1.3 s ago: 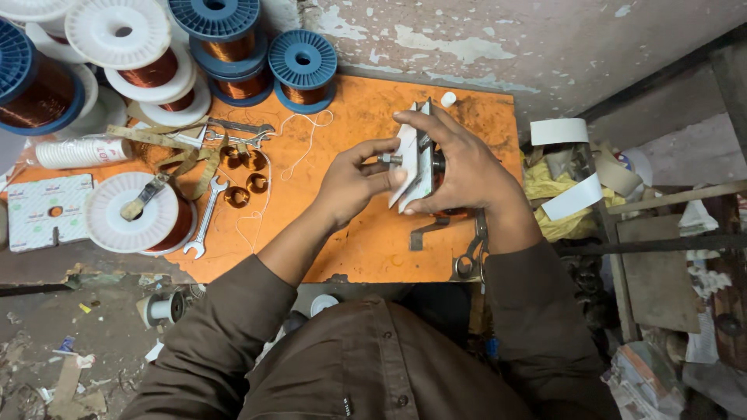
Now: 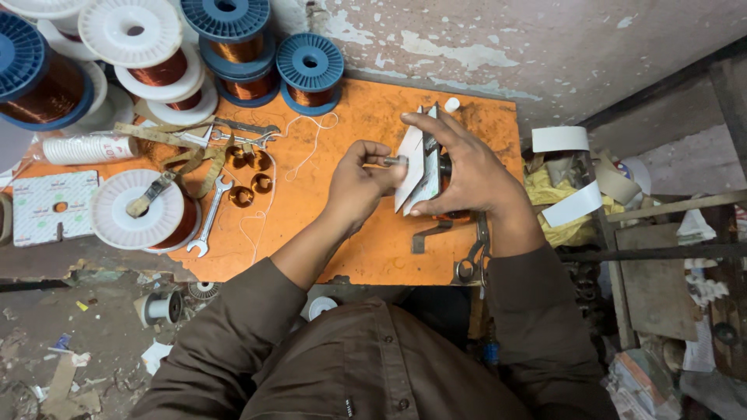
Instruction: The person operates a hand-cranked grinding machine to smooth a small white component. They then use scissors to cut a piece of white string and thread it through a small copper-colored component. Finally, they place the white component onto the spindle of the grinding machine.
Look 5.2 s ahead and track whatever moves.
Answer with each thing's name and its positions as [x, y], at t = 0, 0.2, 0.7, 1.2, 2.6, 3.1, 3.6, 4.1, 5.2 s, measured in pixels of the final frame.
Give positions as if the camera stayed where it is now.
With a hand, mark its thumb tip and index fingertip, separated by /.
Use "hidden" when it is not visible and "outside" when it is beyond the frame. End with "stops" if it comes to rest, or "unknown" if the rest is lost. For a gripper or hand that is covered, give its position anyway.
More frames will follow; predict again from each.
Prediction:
left hand: [397, 173]/[386, 153] [392, 166]/[389, 154] [399, 164]/[398, 162] [403, 165]/[402, 159] [387, 162]/[392, 157] [365, 185]/[362, 176] [422, 305]/[438, 278] [376, 155]/[373, 149] [372, 165]/[374, 160]
right hand: [416, 214]/[406, 118] [415, 214]/[408, 118] [414, 214]/[405, 118] [411, 218]/[405, 118] [435, 176]/[436, 168] [447, 225]/[470, 214] [429, 307]/[427, 312] [466, 143]/[474, 137] [433, 166]/[443, 162]

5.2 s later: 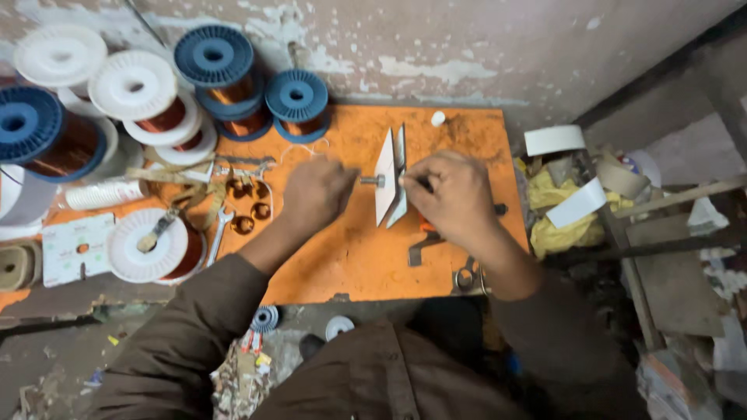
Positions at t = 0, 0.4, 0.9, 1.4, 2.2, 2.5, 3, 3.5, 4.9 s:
pair of white plates (coil former): [391, 177] [391, 177] [391, 177] [391, 177] [408, 167] [406, 163] stops
orange crank with black handle: [500, 210] [500, 210] [500, 210] [500, 210] [529, 233] [516, 141] [507, 177] [511, 232] [499, 196]
left hand: [353, 186]/[354, 182] [356, 187]/[352, 191] [360, 169]/[371, 170] [363, 209]/[375, 203] [387, 261]/[393, 263] [390, 262]/[393, 264] [396, 264]/[397, 265] [385, 260]/[389, 262] [385, 259]/[388, 261]
right hand: [405, 182]/[414, 178] [402, 180]/[410, 177] [404, 201]/[414, 201] [404, 280]/[396, 270] [542, 245]/[526, 228] [516, 162]/[500, 149] [510, 177]/[507, 170] [529, 227]/[514, 217] [514, 197]/[499, 186]

